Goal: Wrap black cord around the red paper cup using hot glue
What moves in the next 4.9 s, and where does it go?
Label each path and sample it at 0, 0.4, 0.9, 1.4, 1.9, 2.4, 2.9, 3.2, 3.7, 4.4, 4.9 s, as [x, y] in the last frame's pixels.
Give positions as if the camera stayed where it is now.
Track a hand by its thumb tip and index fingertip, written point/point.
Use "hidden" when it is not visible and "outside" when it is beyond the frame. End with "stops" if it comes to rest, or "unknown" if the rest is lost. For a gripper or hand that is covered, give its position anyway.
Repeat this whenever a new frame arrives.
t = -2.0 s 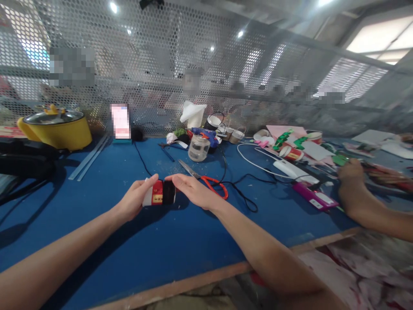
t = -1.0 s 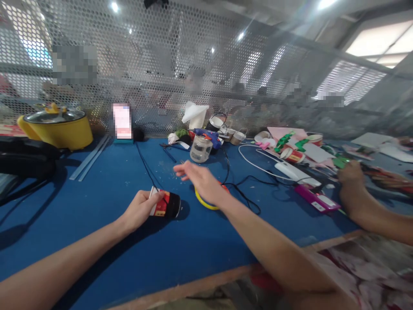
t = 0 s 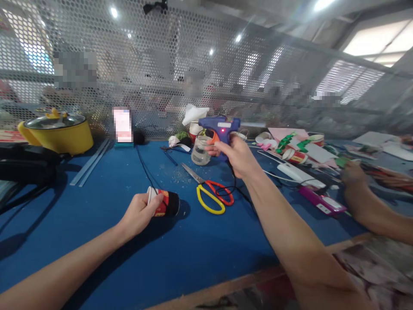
blue hot glue gun: [221, 129] [201, 179] [195, 192] [195, 195] [195, 196] [195, 190] [197, 188] [197, 187] [198, 189] stops
right hand: [214, 141]/[212, 139] [194, 192]/[195, 195] [189, 203]/[193, 208] [190, 206]/[195, 213] [191, 209]/[198, 217] [191, 202]/[198, 211] [193, 201]/[202, 210] [192, 198]/[201, 208] [194, 201]/[204, 211] [193, 203]/[206, 214] [193, 205]/[204, 217]

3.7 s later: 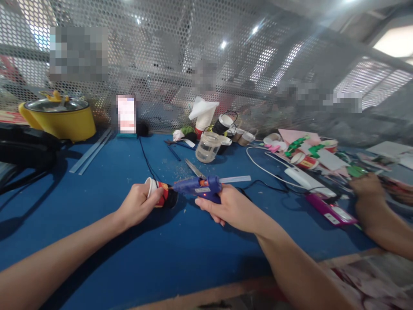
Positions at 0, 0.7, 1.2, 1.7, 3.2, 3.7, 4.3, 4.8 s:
blue hot glue gun: [202, 188] [203, 190] [201, 191] [202, 190] [202, 190] [212, 162] [216, 137] [220, 136]
right hand: [197, 200]/[206, 211] [196, 202]/[209, 214] [196, 205]/[207, 218] [197, 202]/[207, 215] [197, 203]/[205, 212] [209, 168]/[211, 170] [218, 129]/[214, 141] [155, 169]/[159, 188]

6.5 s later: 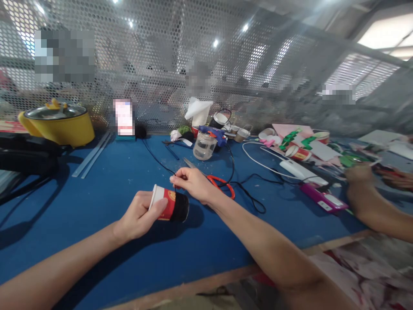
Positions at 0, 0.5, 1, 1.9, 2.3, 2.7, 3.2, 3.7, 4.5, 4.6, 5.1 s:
red paper cup: [169, 205] [168, 204] [167, 205] [162, 196] [159, 195] [162, 197] [162, 195] [161, 195] [157, 193] stops
blue hot glue gun: [214, 134] [214, 134] [214, 134] [214, 134] [214, 134] [214, 134] [214, 135] [219, 120] [194, 181] [193, 182] [193, 187]
black cord: [172, 172] [166, 175] [164, 176] [146, 163] stops
left hand: [165, 200]/[153, 220] [164, 198]/[151, 220] [161, 194]/[150, 218] [163, 176]/[163, 193] [165, 181]/[163, 190] [166, 186]/[162, 197] [165, 189]/[158, 201] [162, 187]/[156, 199] [161, 182]/[156, 193] stops
right hand: [170, 178]/[174, 182] [166, 184]/[172, 189] [166, 184]/[172, 190] [172, 210]/[170, 183] [170, 211]/[167, 185] [184, 183]/[180, 177] [216, 128]/[222, 139] [216, 131]/[216, 134] [190, 194]/[195, 200] [189, 194]/[195, 201] [190, 197]/[193, 204]

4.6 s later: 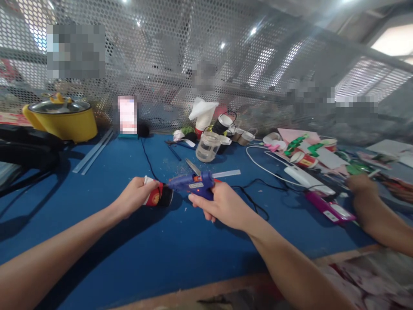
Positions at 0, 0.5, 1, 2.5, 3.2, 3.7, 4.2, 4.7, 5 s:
blue hot glue gun: [196, 184] [195, 189] [194, 190] [191, 201] [193, 197] [195, 189] stops
left hand: [162, 182]/[157, 193] [161, 182]/[157, 192] [162, 183]/[156, 193] [160, 183]/[156, 193] [160, 184]/[153, 194] [161, 185]/[150, 197] stops
right hand: [191, 197]/[196, 203] [192, 200]/[194, 207] [192, 202]/[201, 217] [190, 211]/[193, 212] [191, 208]/[198, 216] [191, 199]/[195, 206] [192, 199]/[196, 207] [192, 199]/[200, 210] [192, 200]/[202, 212]

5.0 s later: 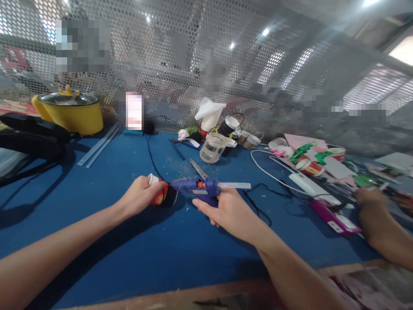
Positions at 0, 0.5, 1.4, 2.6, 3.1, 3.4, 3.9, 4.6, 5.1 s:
red paper cup: [162, 192] [161, 192] [155, 185] [167, 194] [168, 199] [165, 200] [172, 205] stops
blue hot glue gun: [201, 189] [200, 190] [211, 158] [224, 137] stops
black cord: [152, 158] [151, 159] [145, 154] [158, 160] [184, 162] [189, 160] [186, 164] [179, 171] [175, 174]
left hand: [166, 184]/[153, 194] [165, 182]/[155, 193] [156, 174]/[159, 182] [167, 191]/[158, 204] [171, 188]/[163, 200] [169, 186]/[165, 195] [176, 195]/[165, 208] [174, 201]/[163, 216] [172, 199]/[163, 213]
right hand: [195, 199]/[204, 212] [195, 200]/[203, 212] [205, 168]/[205, 171] [171, 166]/[166, 182] [180, 168]/[181, 173] [185, 165]/[186, 170] [181, 167]/[183, 173] [175, 176]/[178, 182] [172, 179]/[176, 187]

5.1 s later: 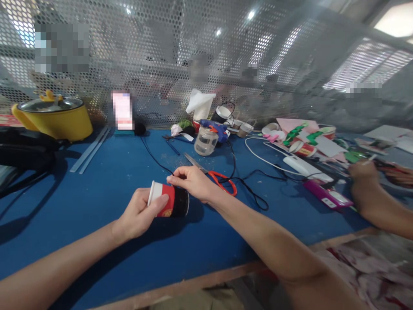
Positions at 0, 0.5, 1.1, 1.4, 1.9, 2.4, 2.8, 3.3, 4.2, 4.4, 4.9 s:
red paper cup: [169, 201] [155, 188] [155, 184] [152, 184] [161, 192] [162, 194] [159, 196] [160, 192] stops
blue hot glue gun: [216, 129] [216, 129] [216, 129] [216, 129] [216, 129] [216, 129] [216, 129] [214, 128] [206, 142] [203, 159] [196, 179]
black cord: [169, 171] [148, 159] [145, 158] [142, 155] [145, 161] [145, 164] [142, 163] [144, 160] stops
left hand: [168, 197]/[161, 211] [152, 175]/[152, 180] [155, 175]/[157, 185] [149, 164]/[155, 177] [164, 181]/[157, 197] [166, 185]/[155, 200] [164, 182]/[160, 194] [164, 184]/[147, 195] [162, 181]/[149, 194] [160, 178]/[152, 192] [159, 178]/[158, 190]
right hand: [167, 177]/[172, 184] [158, 192]/[171, 185] [165, 180]/[177, 184] [162, 189]/[174, 189] [174, 169]/[156, 175] [171, 172]/[157, 176] [167, 180]/[154, 174] [219, 115]/[222, 129] [201, 156]/[195, 157] [196, 175]/[196, 180] [190, 190]/[197, 201]

